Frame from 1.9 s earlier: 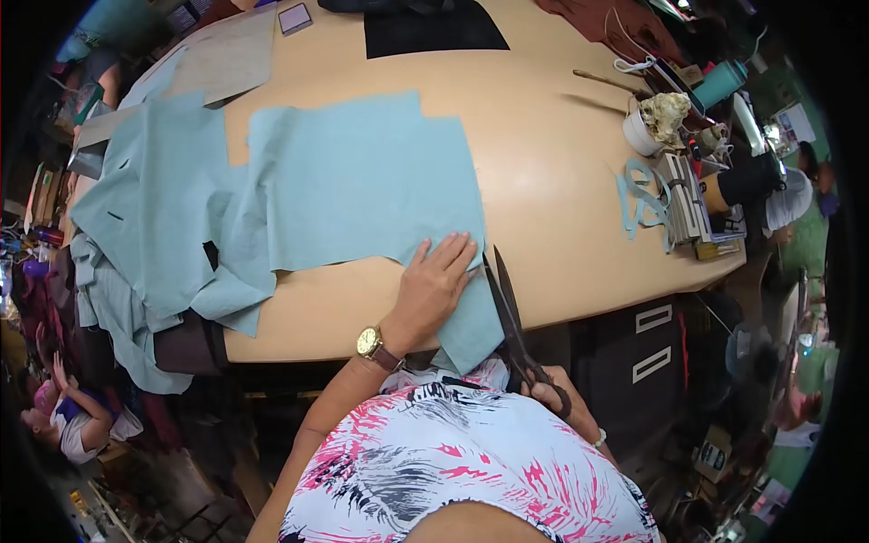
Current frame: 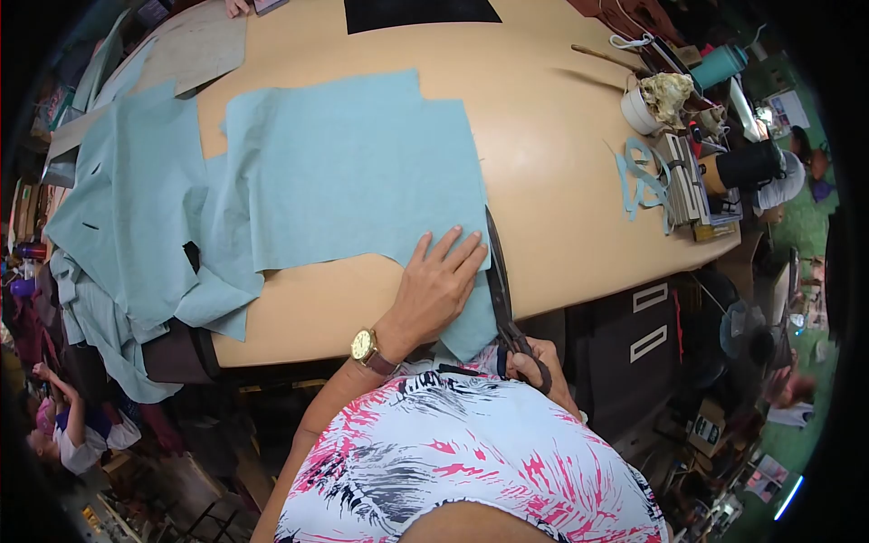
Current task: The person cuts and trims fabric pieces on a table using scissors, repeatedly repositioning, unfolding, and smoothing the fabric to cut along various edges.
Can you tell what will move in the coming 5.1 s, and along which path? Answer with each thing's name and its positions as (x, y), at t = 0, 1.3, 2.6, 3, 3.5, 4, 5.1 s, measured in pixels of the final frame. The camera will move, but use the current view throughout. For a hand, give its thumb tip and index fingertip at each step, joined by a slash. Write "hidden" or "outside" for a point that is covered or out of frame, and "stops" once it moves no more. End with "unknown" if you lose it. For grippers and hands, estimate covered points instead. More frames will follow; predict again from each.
large dark tailor's scissors: (506, 315) (503, 303) (505, 314) (505, 301) (505, 297) (508, 300) (509, 283)
light blue notched fabric panel: hidden (372, 181) (385, 187) (385, 191) (387, 191) (391, 191) (392, 199)
right hand: (508, 357)/(511, 367) (497, 346)/(498, 354) (490, 353)/(497, 362) (495, 336)/(494, 348) (496, 331)/(496, 345) (497, 336)/(501, 348) (509, 315)/(504, 335)

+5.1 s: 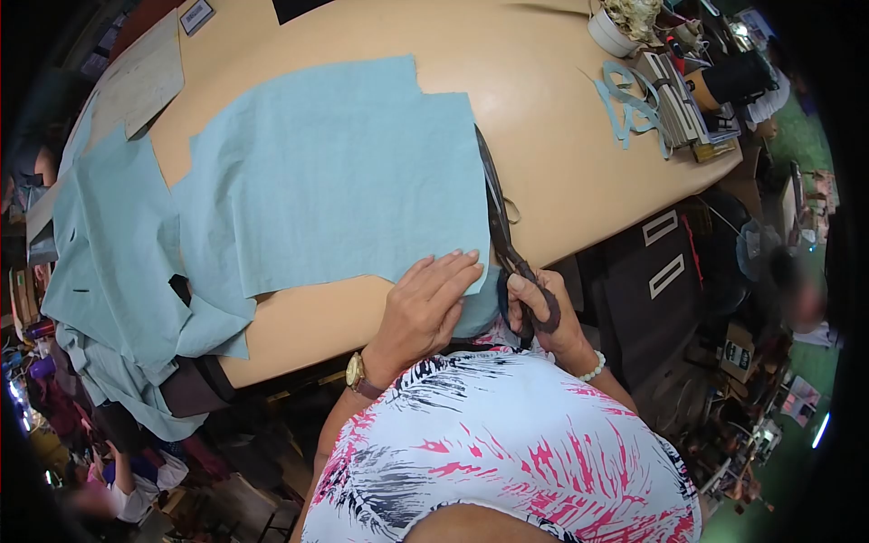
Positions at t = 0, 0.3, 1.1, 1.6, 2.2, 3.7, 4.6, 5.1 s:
large dark tailor's scissors: (502, 242) (502, 243) (503, 248) (505, 225) (507, 234) (555, 82) (544, 77) (544, 77)
light blue notched fabric panel: (353, 179) (354, 179) (350, 176) (359, 189) (361, 190) hidden hidden (304, 190)
long thin fabric offcut strip: (512, 210) (512, 210) (512, 210) (512, 210) (512, 210) (512, 210) (668, 91) hidden
left hand: (449, 297)/(476, 266) (456, 296)/(476, 267) (447, 296)/(475, 269) (451, 311)/(475, 284) (451, 312)/(475, 285) unknown
right hand: (508, 278)/(508, 299) (505, 282)/(504, 301) (502, 287)/(506, 305) (512, 257)/(511, 285) (504, 265)/(507, 291) (552, 123)/(579, 127) (665, 79)/(663, 72) (469, 33)/(479, 26)

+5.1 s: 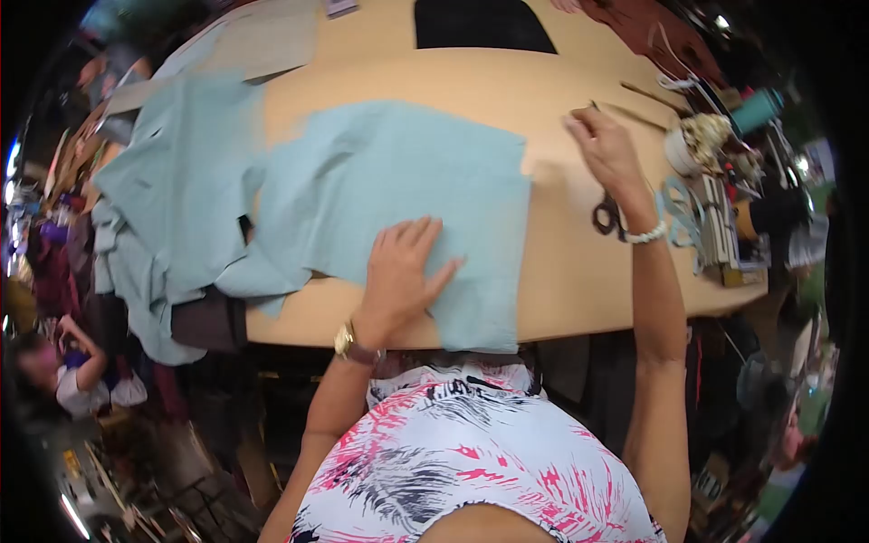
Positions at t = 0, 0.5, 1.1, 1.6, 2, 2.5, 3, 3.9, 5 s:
large dark tailor's scissors: (607, 197) (607, 197) (607, 197) (607, 197) (607, 197) (607, 197) (607, 197) (607, 197) (616, 172)
light blue notched fabric panel: (401, 197) (400, 224) (290, 184) (426, 197) (437, 211) (440, 196) (440, 198) (436, 243) (423, 206)
left hand: (443, 254)/(424, 213) (276, 185)/(269, 181) (185, 15)/outside (459, 106)/(444, 73) (471, 118)/(467, 83) (456, 77)/(459, 66) (484, 91)/(471, 61) (442, 162)/(431, 126) (470, 104)/(451, 73)
right hand: (571, 123)/(578, 118) (487, 178)/(501, 170) (428, 216)/(427, 159) (498, 260)/(518, 208) (525, 251)/(551, 213) (496, 259)/(513, 220) (497, 257)/(521, 217) (483, 294)/(493, 248) (597, 219)/(613, 198)

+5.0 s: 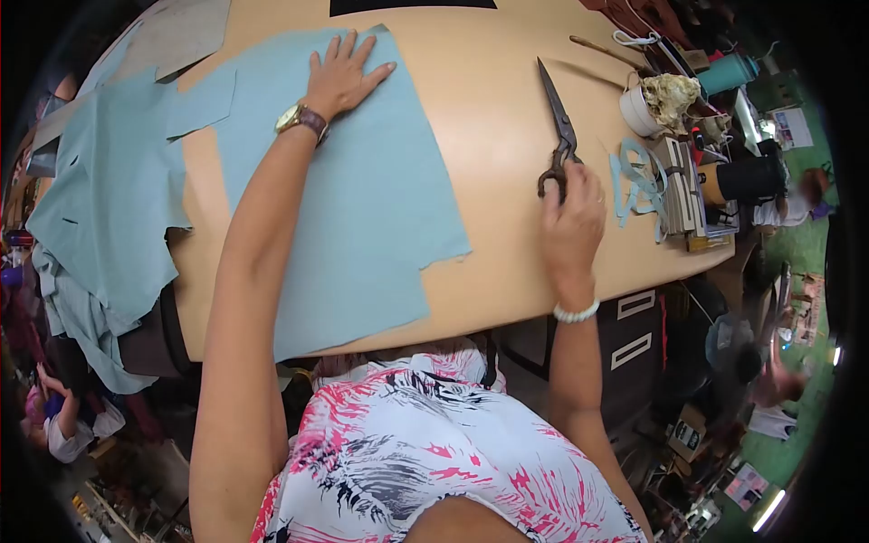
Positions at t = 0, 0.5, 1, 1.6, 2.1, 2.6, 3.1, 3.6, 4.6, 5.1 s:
large dark tailor's scissors: (565, 136) (567, 199) (501, 343) (491, 320) stops
light blue notched fabric panel: (346, 190) (337, 188) (335, 209) (339, 222) (338, 225) (341, 223) (344, 223) (344, 241) stops
left hand: (390, 70)/(369, 38) (441, 269)/(446, 235) (442, 264)/(455, 246) (450, 280)/(459, 261) (449, 281)/(459, 261) (449, 281)/(460, 261) (450, 280)/(461, 262) (452, 302)/(462, 283) (453, 307)/(463, 290) (454, 310)/(462, 293)
right hand: (543, 192)/(562, 167) (557, 251)/(564, 244) (494, 410)/(509, 408) (472, 385)/(495, 382) (471, 383)/(496, 384) (474, 389)/(499, 390) (481, 391)/(501, 394) (478, 384)/(495, 382) stops

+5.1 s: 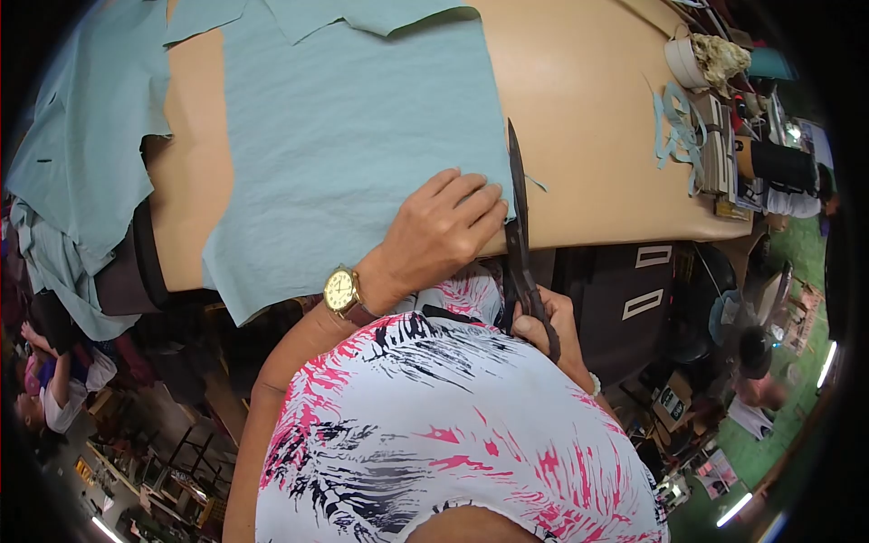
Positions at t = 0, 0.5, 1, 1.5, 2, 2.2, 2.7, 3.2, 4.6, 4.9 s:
large dark tailor's scissors: (520, 247) (517, 237) (517, 242) (518, 240) (517, 231) (517, 231) (517, 240) (518, 221) stops
light blue notched fabric panel: (358, 138) (362, 153) (362, 157) (362, 160) (364, 173) (365, 172) (365, 172) (365, 180) (374, 117) (381, 113)
left hand: (486, 224)/(498, 204) (484, 247)/(493, 228) unknown
right hand: (504, 319)/(519, 320) (504, 302)/(514, 305) (500, 302)/(512, 310) (506, 302)/(516, 307) (503, 285)/(508, 291) (501, 283)/(506, 289) (499, 291)/(504, 297) (508, 271)/(508, 282) (516, 275)/(509, 278) (523, 275)/(513, 281)

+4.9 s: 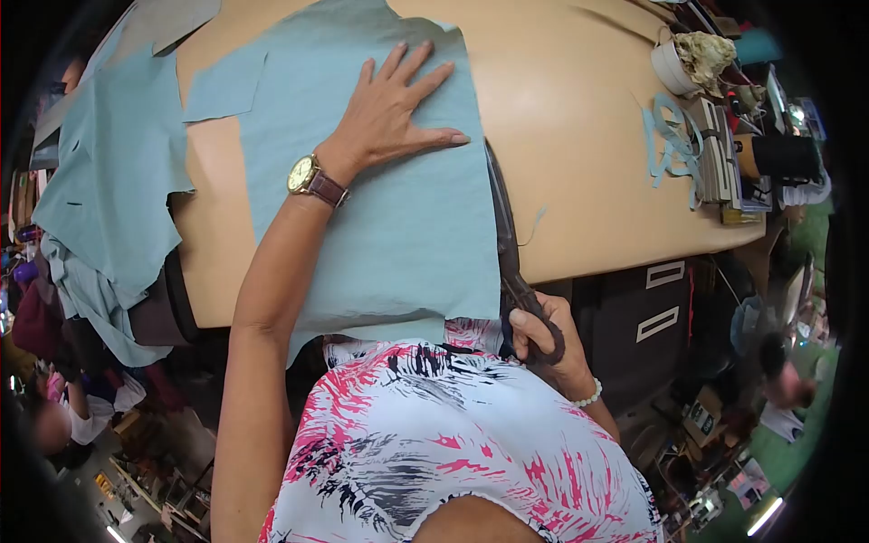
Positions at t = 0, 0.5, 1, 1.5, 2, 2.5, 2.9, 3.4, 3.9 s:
large dark tailor's scissors: (509, 258) (505, 241) (501, 239) (503, 242) (509, 261) (500, 243) (501, 246) (504, 252) (503, 253)
light blue notched fabric panel: (373, 170) (364, 169) hidden hidden hidden (363, 190) stops
right hand: (509, 313)/(504, 318) (506, 298)/(506, 310) (503, 293)/(504, 311) (500, 297)/(504, 314) (510, 322)/(512, 330) (503, 300)/(506, 316) (504, 302)/(508, 319) (497, 310)/(506, 321) (509, 314)/(509, 325)

